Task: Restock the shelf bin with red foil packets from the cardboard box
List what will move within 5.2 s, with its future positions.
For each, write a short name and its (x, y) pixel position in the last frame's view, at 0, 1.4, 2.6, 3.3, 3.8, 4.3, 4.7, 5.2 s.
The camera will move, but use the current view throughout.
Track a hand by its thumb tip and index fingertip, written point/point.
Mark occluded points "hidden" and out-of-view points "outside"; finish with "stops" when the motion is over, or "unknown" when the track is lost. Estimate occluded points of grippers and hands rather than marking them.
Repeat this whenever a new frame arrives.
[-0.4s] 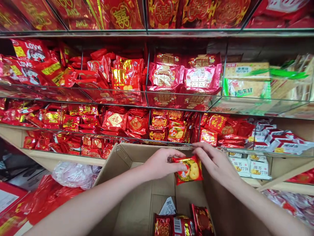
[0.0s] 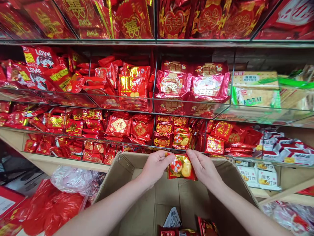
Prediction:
red and gold foil cookie packet: (182, 167) (184, 126) stops
red and gold foil cookie packet: (187, 233) hidden hidden (189, 167) (186, 173) (188, 172) (198, 140) (199, 141)
left hand: (177, 155)/(178, 158) (177, 137)/(179, 124) outside (183, 159)/(177, 162) (187, 177)/(177, 155) (178, 166)/(177, 161) (182, 149)/(182, 136) (181, 147)/(181, 136)
right hand: (187, 153)/(185, 161) (190, 126)/(191, 126) (212, 179)/(209, 182) (198, 166)/(194, 162) (201, 165)/(194, 161) (198, 174)/(201, 169) (202, 135)/(201, 134) (201, 139)/(204, 137)

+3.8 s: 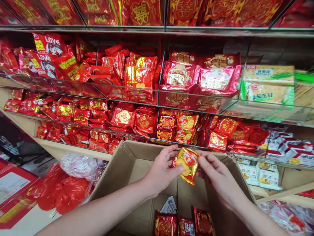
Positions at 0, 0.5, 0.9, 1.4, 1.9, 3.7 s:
red and gold foil cookie packet: (186, 164) (188, 163) (200, 134) (201, 136) (198, 137) (185, 190)
left hand: (187, 168)/(178, 147) (178, 157)/(178, 153) (184, 142)/(184, 130) stops
right hand: (201, 158)/(194, 154) (198, 165)/(201, 162) (204, 130)/(203, 129) (204, 134)/(206, 133) (199, 132)/(200, 131) (194, 187)/(186, 183)

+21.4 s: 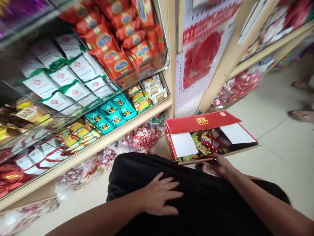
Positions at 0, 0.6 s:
left hand: (162, 190)/(166, 178) outside/(293, 227)

